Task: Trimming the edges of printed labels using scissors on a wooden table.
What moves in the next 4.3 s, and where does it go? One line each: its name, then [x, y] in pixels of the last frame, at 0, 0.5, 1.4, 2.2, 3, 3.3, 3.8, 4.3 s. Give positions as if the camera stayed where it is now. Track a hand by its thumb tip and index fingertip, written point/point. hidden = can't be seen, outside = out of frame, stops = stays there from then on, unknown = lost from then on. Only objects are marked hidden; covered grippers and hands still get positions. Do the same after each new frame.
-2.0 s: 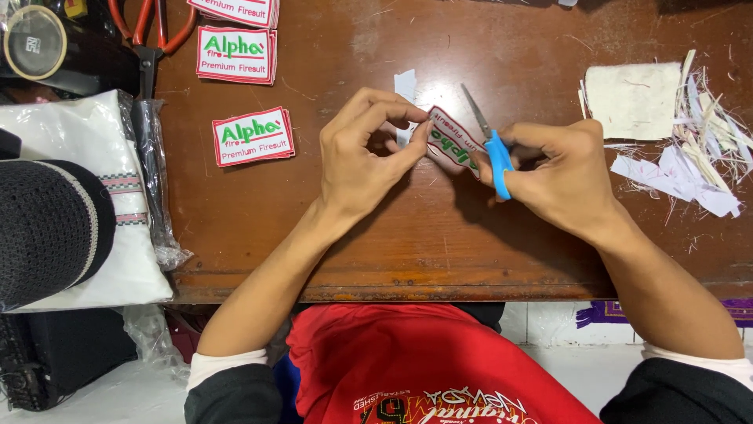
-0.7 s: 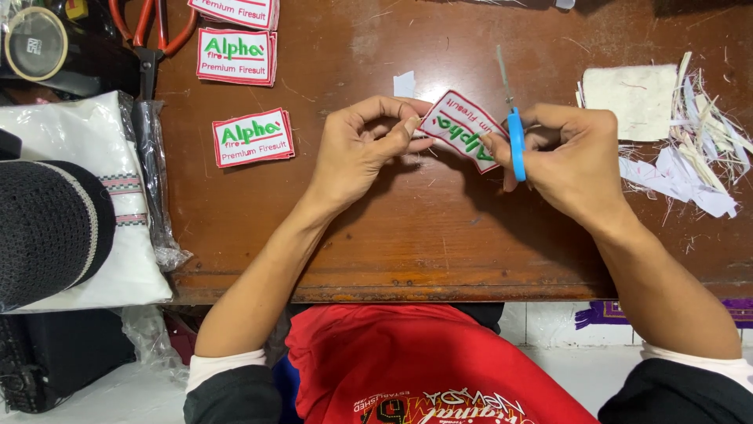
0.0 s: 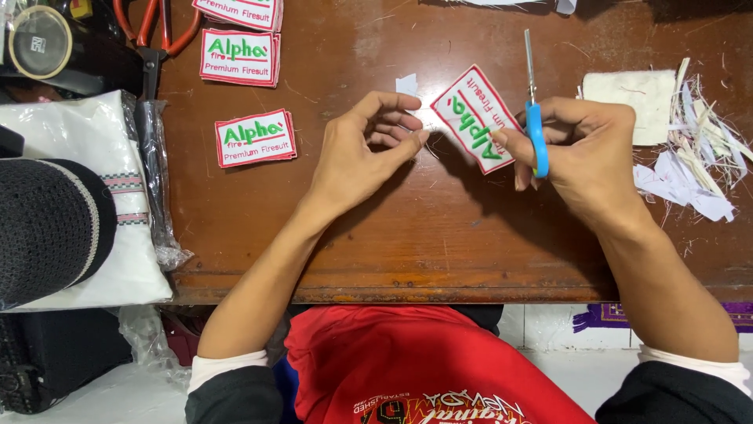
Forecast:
blue-handled scissors: [534, 118] [527, 113] [503, 148] [510, 126] [467, 177] [467, 171] [469, 165] [467, 164]
red-bordered Alpha label: [476, 120] [458, 134] [461, 171] [465, 168] [455, 151] [455, 152] [453, 147] [449, 147]
left hand: [425, 138]/[418, 110] [426, 130]/[429, 103] [440, 143]/[439, 138] [440, 150]/[436, 145] [425, 128]/[424, 122] stops
right hand: [492, 135]/[511, 143] [478, 149]/[495, 129] [468, 151]/[481, 139] [467, 144]/[485, 139] [452, 220]/[460, 213] [451, 209]/[460, 210] [455, 195]/[460, 202] [451, 190]/[456, 203]

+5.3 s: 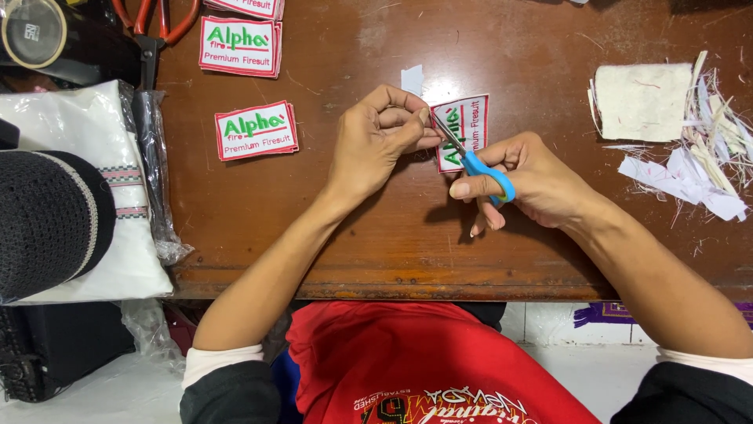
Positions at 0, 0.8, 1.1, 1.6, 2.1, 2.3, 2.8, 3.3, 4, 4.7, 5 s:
blue-handled scissors: [471, 161] [470, 160] [468, 162] [466, 164] [466, 168] [516, 136] [532, 110] [520, 120] [516, 125] [492, 154] [486, 159]
red-bordered Alpha label: [460, 134] [464, 128] [465, 126] [465, 126] [463, 128] [466, 127] [487, 133] [479, 145] [475, 151] [460, 183] [457, 187]
left hand: [427, 115]/[426, 108] [430, 117]/[426, 110] [430, 118]/[426, 111] [428, 118]/[426, 112] [425, 114]/[425, 110] [420, 113]/[418, 113] [429, 115]/[430, 128] [436, 116]/[442, 120] [430, 128]/[433, 102] [455, 141]/[453, 140] [438, 117]/[435, 147]
right hand: [450, 194]/[459, 200] [449, 192]/[457, 199] [443, 197]/[458, 198] [444, 200]/[460, 198] [443, 208]/[459, 202] [476, 173]/[492, 160] [493, 132]/[501, 131] [483, 145]/[493, 143] [481, 150]/[489, 147] [467, 186]/[477, 183] [470, 194]/[476, 191]

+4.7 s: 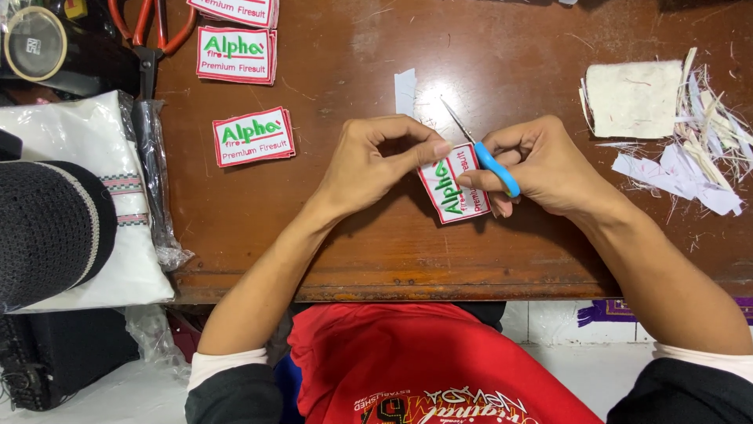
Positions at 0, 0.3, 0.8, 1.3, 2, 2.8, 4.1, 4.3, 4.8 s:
red-bordered Alpha label: [453, 184] [450, 187] [451, 191] [452, 194] [456, 193] [458, 191] [459, 197] [457, 200] [463, 192]
left hand: [447, 142]/[444, 142] [429, 120]/[427, 149] [432, 127]/[432, 134] [437, 140]/[438, 140] [421, 125]/[429, 145] [427, 154]/[428, 162] [423, 131]/[429, 142] [448, 166]/[446, 158] [424, 165]/[423, 162]
right hand: [460, 186]/[470, 184] [463, 194]/[469, 192] [464, 198]/[469, 194] [462, 200]/[472, 195] [464, 197]/[473, 193] [466, 196]/[478, 191] [469, 203]/[478, 197] [465, 207]/[475, 200] [471, 197]/[487, 193]

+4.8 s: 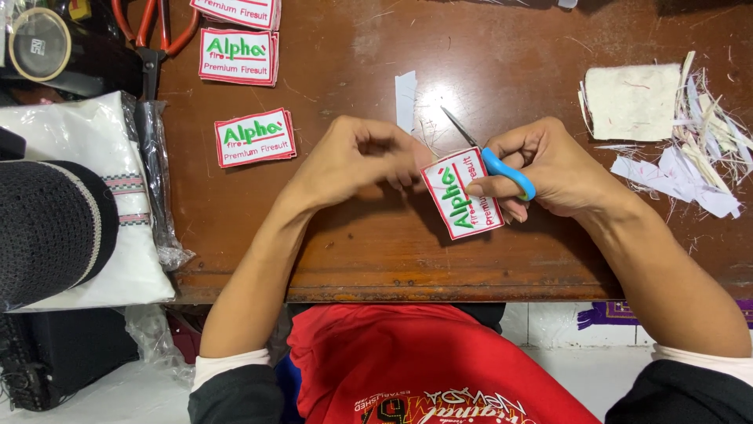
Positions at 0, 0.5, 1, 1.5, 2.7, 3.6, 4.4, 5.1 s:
blue-handled scissors: [491, 159] [500, 151] [503, 149] [499, 151] [472, 182] [501, 150] [492, 144] [479, 169]
red-bordered Alpha label: [462, 193] [465, 184] [468, 180] [467, 183] [449, 212] [460, 183] [417, 147] [390, 145]
left hand: [424, 167]/[423, 164] [419, 159]/[426, 162] [415, 163]/[416, 171] [400, 142]/[404, 161] [441, 150]/[440, 148] [423, 142]/[435, 134] [445, 179]/[399, 154] [409, 144]/[406, 134]
right hand: [470, 198]/[487, 195] [475, 187]/[490, 184] [477, 184]/[494, 181] [476, 186]/[489, 183] [458, 216]/[467, 212] [466, 187]/[477, 181] [460, 182]/[469, 166] [455, 211]/[464, 185]

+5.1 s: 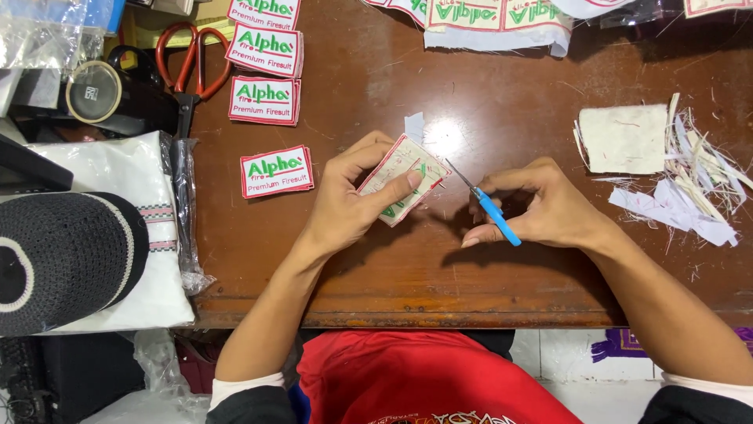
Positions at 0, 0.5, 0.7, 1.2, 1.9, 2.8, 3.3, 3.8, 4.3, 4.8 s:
red-bordered Alpha label: [402, 179] [405, 196] [403, 194] [401, 196] [404, 194] stops
left hand: [419, 178]/[416, 169] [428, 177]/[425, 159] [435, 179]/[432, 157] [429, 182]/[433, 161] [420, 181]/[427, 152] [419, 178]/[425, 149] [423, 182]/[431, 152] [425, 183]/[433, 152] [425, 184]/[433, 148] [425, 180]/[432, 142]

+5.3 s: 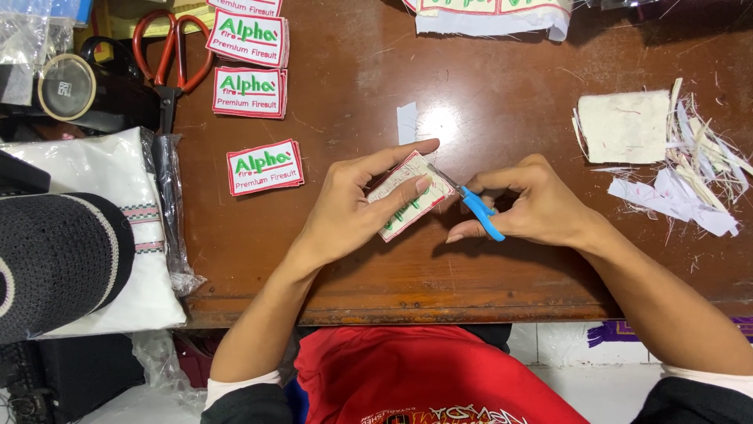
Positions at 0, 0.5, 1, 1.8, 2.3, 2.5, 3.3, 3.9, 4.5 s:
blue-handled scissors: [469, 199] [469, 202] [469, 203] [468, 202] [484, 180] [485, 186] [482, 192] [472, 206] [472, 197]
red-bordered Alpha label: [407, 194] [414, 200] [411, 197] [413, 199] [415, 177] [409, 164] [396, 174] [405, 185] [404, 182]
left hand: [425, 182]/[433, 142] [431, 192]/[440, 150] [430, 189]/[434, 143] [433, 191]/[440, 144] [426, 180]/[416, 165] [417, 178]/[404, 181] [415, 174]/[404, 162] [427, 182]/[422, 164] [426, 174]/[420, 160]
right hand: [454, 235]/[465, 215] [451, 241]/[459, 222] [453, 246]/[458, 227] [449, 245]/[457, 225] [459, 220]/[468, 206] [457, 227]/[465, 211] [454, 226]/[471, 207] [458, 246]/[463, 225] [452, 232]/[464, 220]

